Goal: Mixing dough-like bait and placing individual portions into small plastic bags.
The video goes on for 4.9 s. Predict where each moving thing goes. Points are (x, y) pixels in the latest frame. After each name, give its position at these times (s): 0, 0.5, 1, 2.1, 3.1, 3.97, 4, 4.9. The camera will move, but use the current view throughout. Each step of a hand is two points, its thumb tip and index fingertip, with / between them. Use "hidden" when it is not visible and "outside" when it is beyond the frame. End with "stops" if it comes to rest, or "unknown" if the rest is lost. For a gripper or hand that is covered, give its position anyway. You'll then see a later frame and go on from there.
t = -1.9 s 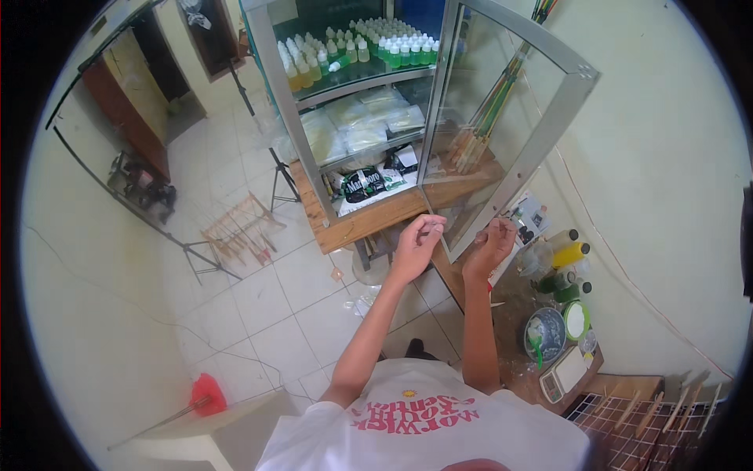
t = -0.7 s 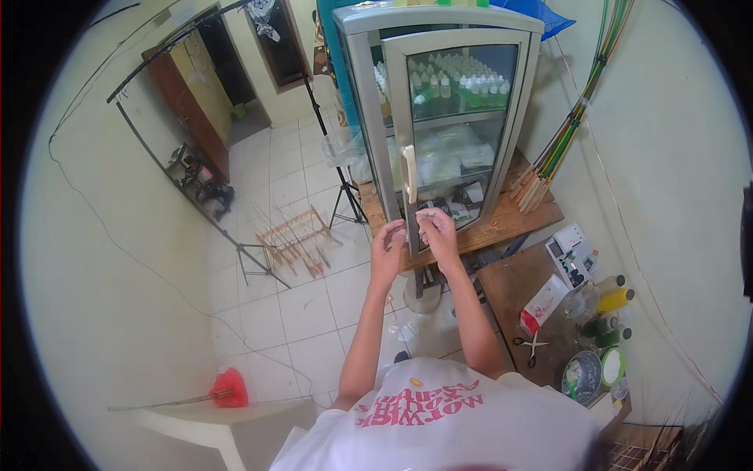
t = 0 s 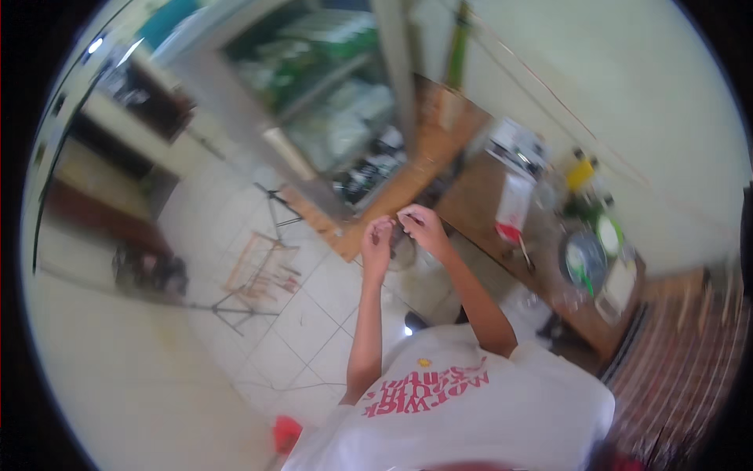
green plastic spoon: (585, 278) (585, 278) (573, 269) (576, 255) (580, 256) (575, 247) stops
left hand: (388, 225)/(389, 219) (516, 245)/(516, 240) (552, 248)/(549, 240) (559, 234)/(555, 232) (563, 226)/(560, 227) stops
right hand: (403, 218)/(400, 217) (550, 251)/(551, 248) (572, 280)/(573, 277) (577, 264)/(577, 267) (578, 264)/(580, 268) (574, 252)/(577, 255) (575, 252)/(578, 254) (571, 256)/(573, 257)

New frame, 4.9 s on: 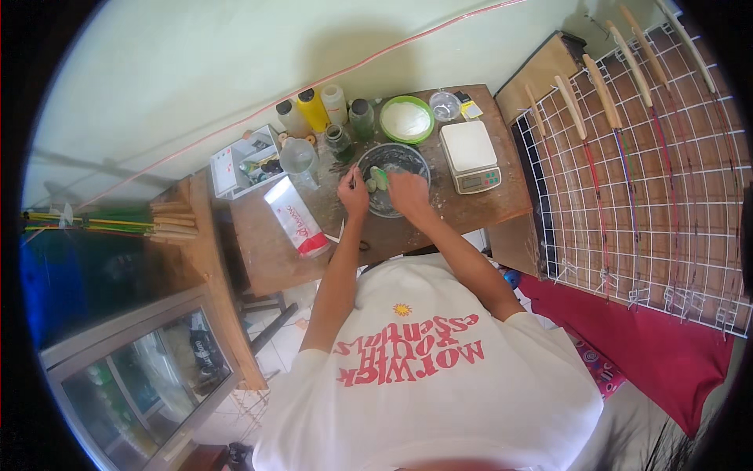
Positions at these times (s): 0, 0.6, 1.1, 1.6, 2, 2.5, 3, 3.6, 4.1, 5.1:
green plastic spoon: (382, 177) (386, 169) (398, 170) (386, 169) (392, 169) (394, 170) (387, 178) (391, 171) (409, 170) (401, 165)
right hand: (389, 187)/(393, 185) (397, 176)/(397, 173) (406, 176)/(409, 174) (398, 169)/(399, 167) (402, 170)/(404, 164) (404, 174)/(406, 168) (397, 181)/(400, 173) (401, 174)/(403, 168) (416, 171)/(421, 166) (409, 168)/(413, 163)

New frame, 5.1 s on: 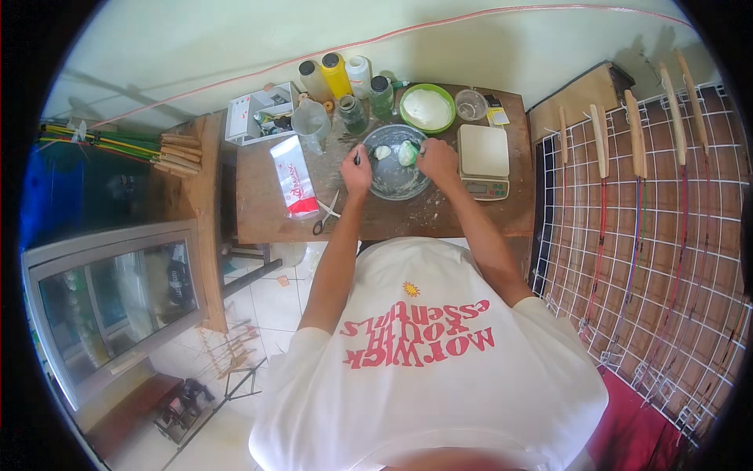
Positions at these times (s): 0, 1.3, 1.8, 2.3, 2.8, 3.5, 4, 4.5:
green plastic spoon: (412, 152) (396, 159) (407, 160) (398, 158) (389, 154) (423, 172) (403, 163) (407, 171)
pale dough lump: (382, 153) (387, 161) (387, 157) (386, 158) (383, 158) (410, 168) (397, 181) (393, 182)
right hand: (419, 157)/(424, 153) (405, 160)/(411, 154) (415, 165)/(421, 160) (407, 164)/(414, 159) (397, 152)/(400, 149) (436, 169)/(438, 164) (415, 165)/(416, 160) (418, 176)/(418, 171)

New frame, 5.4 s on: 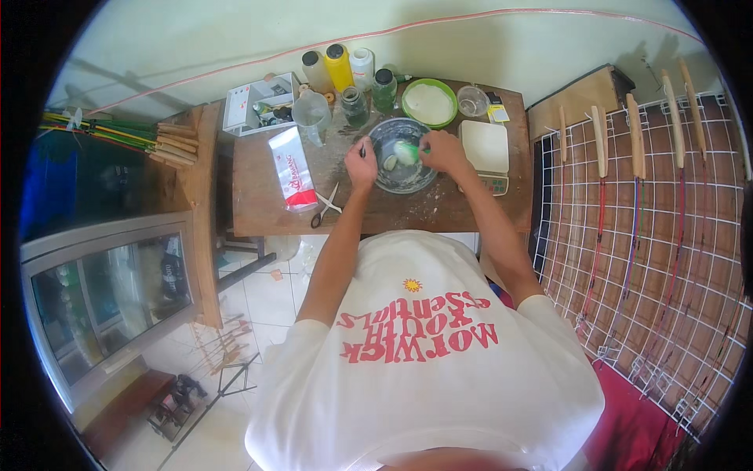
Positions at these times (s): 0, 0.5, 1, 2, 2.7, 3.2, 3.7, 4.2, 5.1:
left hand: (368, 141)/(367, 139) (367, 140)/(366, 138) (367, 141)/(366, 140) (328, 163)/(323, 156) (305, 202)/(288, 165) (308, 208)/(293, 165) unknown
right hand: (423, 155)/(424, 151) (415, 163)/(418, 159) (416, 164)/(418, 159) (428, 156)/(437, 145) (305, 181)/(303, 168) (309, 177)/(306, 165) (308, 178)/(309, 174) (304, 181)/(306, 163) (303, 181)/(304, 159)

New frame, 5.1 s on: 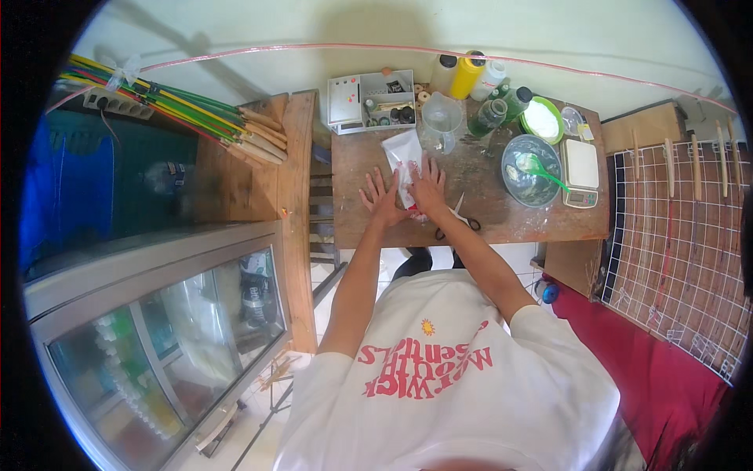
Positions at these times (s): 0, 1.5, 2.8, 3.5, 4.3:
green plastic spoon: (541, 172) (541, 172) (541, 172) (541, 172) (527, 166)
small clear plastic bag: hidden hidden (450, 166) (436, 185) (474, 168)
left hand: (414, 216)/(395, 170) (415, 215)/(394, 169) (430, 178)/(430, 175) (433, 188)/(427, 192) (471, 173)/(473, 171)
right hand: (407, 188)/(408, 165) (415, 179)/(413, 175) (474, 161)/(470, 157) (444, 180)/(446, 182) (543, 180)/(540, 176)

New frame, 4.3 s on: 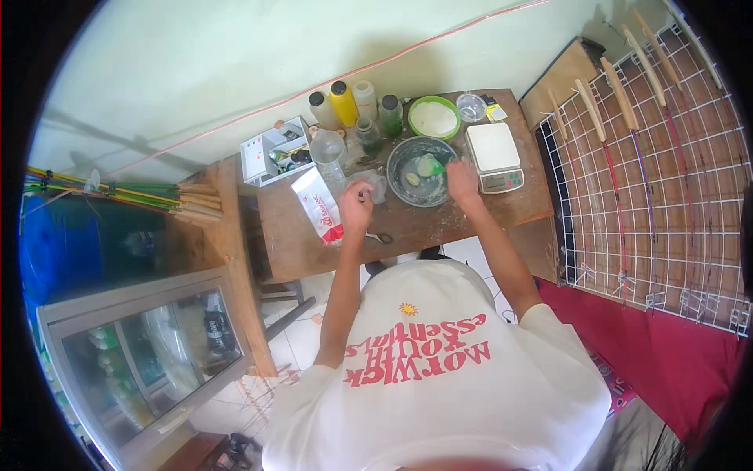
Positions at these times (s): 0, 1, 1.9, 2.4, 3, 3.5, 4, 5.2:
green plastic spoon: (434, 167) (413, 170) (421, 167) (418, 173) (413, 173) (433, 168) (430, 183) (414, 167)
pale dough lump: (412, 179) (391, 170) (393, 167) (387, 177) (407, 184) (422, 190) (417, 194) (393, 177)
small clear plastic bag: (368, 186) (358, 188) (355, 184) (353, 186) (354, 188) (361, 182) (362, 183) (353, 183)
left hand: (367, 191)/(369, 189) (376, 189)/(375, 179) (385, 183)/(381, 168) (388, 188)/(382, 172) (391, 189)/(383, 171) (377, 188)/(375, 176) (376, 193)/(377, 185) (389, 189)/(381, 170)
right hand: (455, 176)/(452, 174) (433, 174)/(428, 168) (444, 173)/(435, 163) (443, 179)/(432, 169) (438, 177)/(430, 170) (451, 172)/(445, 166) (447, 177)/(440, 176) (434, 169)/(428, 163)

